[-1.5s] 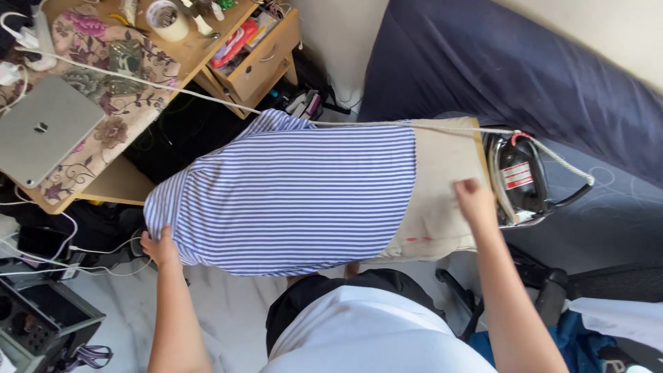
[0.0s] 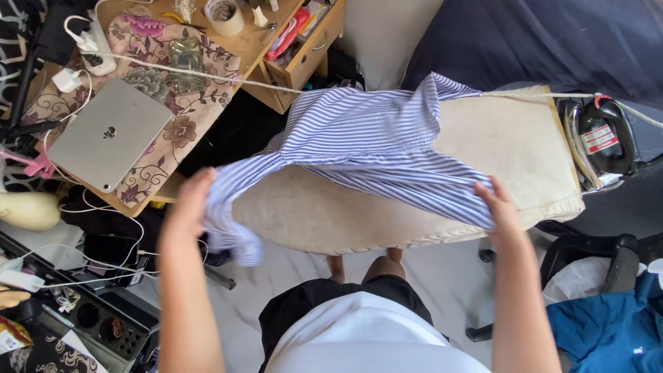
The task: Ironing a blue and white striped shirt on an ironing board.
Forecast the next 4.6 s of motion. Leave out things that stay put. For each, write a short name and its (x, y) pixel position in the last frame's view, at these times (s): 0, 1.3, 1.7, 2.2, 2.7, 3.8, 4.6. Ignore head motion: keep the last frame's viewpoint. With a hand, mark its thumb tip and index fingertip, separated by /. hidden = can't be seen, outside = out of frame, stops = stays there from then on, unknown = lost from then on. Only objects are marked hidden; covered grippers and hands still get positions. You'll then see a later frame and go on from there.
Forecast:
blue and white striped shirt: (352, 145) (402, 24) (364, 122) (371, 152) (377, 144) (378, 151) (382, 141)
black and chrome iron: (601, 140) (601, 140) (601, 140) (601, 140) (601, 140) (601, 140) (617, 125)
right hand: (477, 186)/(476, 179) outside (492, 185)/(485, 186) (507, 184)/(515, 183) (457, 119)/(466, 119) (521, 173)/(531, 176) (618, 123)/(648, 108)

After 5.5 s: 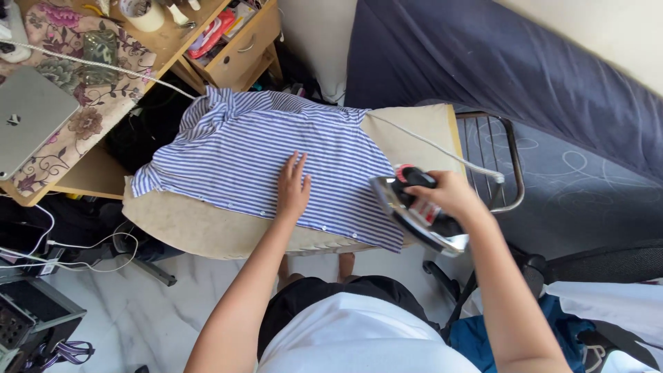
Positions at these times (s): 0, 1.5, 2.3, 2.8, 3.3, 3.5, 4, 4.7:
black and chrome iron: (423, 210) (246, 200) (236, 191) (336, 165) (374, 188) (377, 146) (409, 204) (403, 199)
left hand: (311, 176)/(306, 154) (215, 185)/(209, 167) (206, 196)/(194, 177) (276, 172)/(268, 148) (301, 172)/(291, 147) (300, 168)/(290, 145) (366, 127)/(367, 126) (379, 145)/(386, 139)
right hand: (410, 191)/(422, 187) (276, 208)/(292, 192) (239, 197)/(253, 181) (350, 158)/(368, 155) (364, 191)/(384, 191) (363, 139)/(380, 143) (385, 210)/(401, 208) (376, 203)/(394, 203)

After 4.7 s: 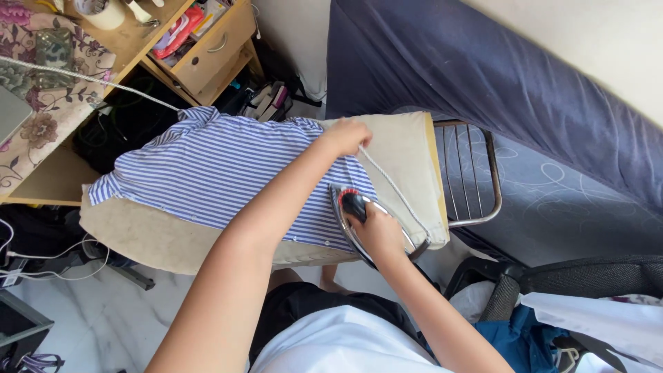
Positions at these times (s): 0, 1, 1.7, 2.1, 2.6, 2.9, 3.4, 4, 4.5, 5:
blue and white striped shirt: (240, 174) (240, 174) (240, 174) (240, 174) (267, 169) (266, 184) (270, 186) (250, 185) (249, 172) (260, 182)
black and chrome iron: (365, 224) (362, 216) (287, 213) (191, 166) (134, 191) (165, 173) (90, 181) (184, 158) (241, 188) (446, 190)
left hand: (356, 150)/(363, 144) (279, 171)/(270, 150) (180, 175)/(162, 163) (160, 187)/(131, 173) (131, 185)/(124, 192) (132, 195)/(128, 199) (120, 193)/(116, 191) (117, 198)/(116, 196) (172, 183)/(156, 177) (147, 187)/(151, 172)
right hand: (347, 215)/(366, 215) (362, 197)/(379, 197) (303, 206)/(319, 194) (231, 150)/(252, 140) (177, 189)/(199, 175) (203, 167)/(227, 157) (138, 182)/(156, 167) (222, 150)/(244, 143) (263, 176)/(284, 169) (442, 164)/(460, 159)

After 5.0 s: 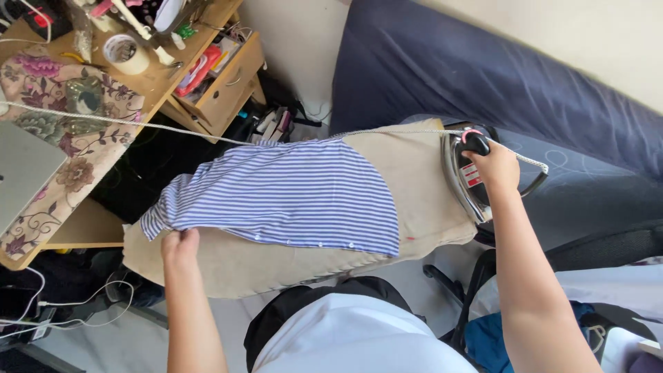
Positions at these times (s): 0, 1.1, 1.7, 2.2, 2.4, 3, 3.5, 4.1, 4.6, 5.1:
blue and white striped shirt: (285, 195) (86, 295) (32, 248) outside outside outside outside outside outside (6, 258)
left hand: (177, 213)/(178, 198) outside outside outside outside outside outside outside outside outside
right hand: (460, 154)/(474, 147) (166, 217)/(112, 183) (144, 245)/(115, 206) (217, 201)/(212, 183) (267, 142)/(257, 134) (178, 176)/(162, 148) (157, 154)/(141, 126) (325, 131)/(327, 112) (252, 249)/(242, 212) (131, 250)/(104, 200)

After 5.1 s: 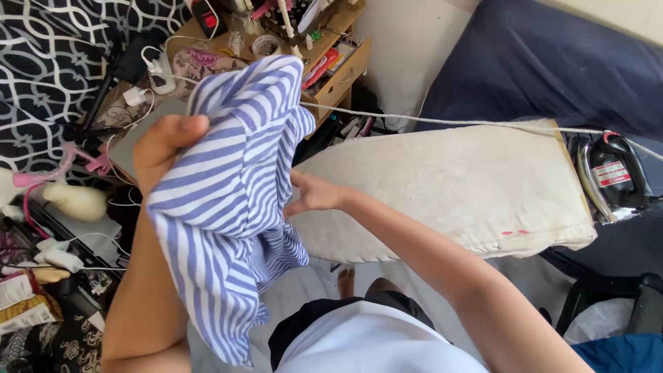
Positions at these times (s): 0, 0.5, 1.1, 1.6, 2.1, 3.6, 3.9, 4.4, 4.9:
blue and white striped shirt: (238, 197) (257, 222) (349, 204) (311, 212) (292, 205) (310, 239) (291, 240) (323, 231) (351, 189)
left hand: (183, 121)/(198, 130) (161, 153)/(162, 158) (345, 140)/(339, 125) (148, 151)/(143, 153) (152, 160)/(127, 141) (114, 193)/(131, 207) (119, 195)/(134, 209) (225, 195)/(228, 196) (289, 147)/(287, 151)
right hand: (285, 217)/(269, 174) (390, 192)/(386, 187) (398, 219)/(380, 192) (455, 190)/(448, 166) (481, 167)/(470, 166) (499, 188)/(476, 188) (495, 225)/(495, 216) (569, 188)/(570, 181) (505, 144)/(510, 139)

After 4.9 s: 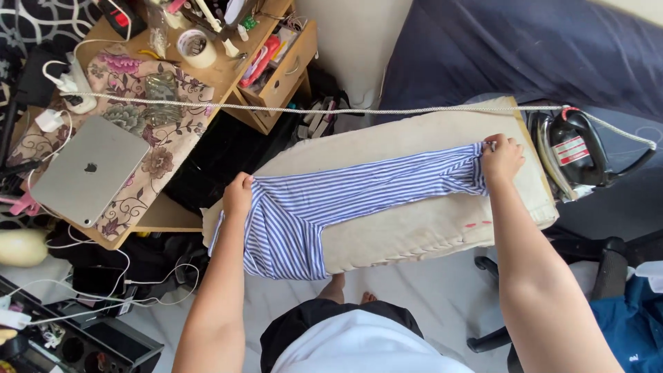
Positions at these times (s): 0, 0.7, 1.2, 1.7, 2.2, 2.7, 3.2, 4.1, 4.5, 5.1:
blue and white striped shirt: (326, 207) (331, 213) (332, 212) (331, 204) (325, 204) (325, 204) (324, 213) (336, 216) (335, 209) (330, 221)
black and chrome iron: (571, 151) (571, 151) (571, 151) (571, 151) (563, 149) (559, 161) (403, 186) (309, 193) (375, 192) (319, 198)
left hand: (251, 174)/(250, 177) (254, 183)/(251, 186) (253, 185)/(250, 188) (276, 182)/(268, 174) (434, 187)/(437, 163) (422, 184)/(421, 159) (267, 195)/(261, 190) (263, 193)/(261, 193) (260, 189)/(258, 192) (258, 191)/(255, 192)
right hand: (483, 143)/(488, 138) (382, 190)/(384, 163) (430, 189)/(433, 170) (501, 167)/(503, 155) (559, 129)/(566, 142) (554, 140)/(575, 150) (394, 193)/(404, 181) (283, 197)/(311, 188) (353, 192)/(373, 185) (290, 204)/(319, 190)

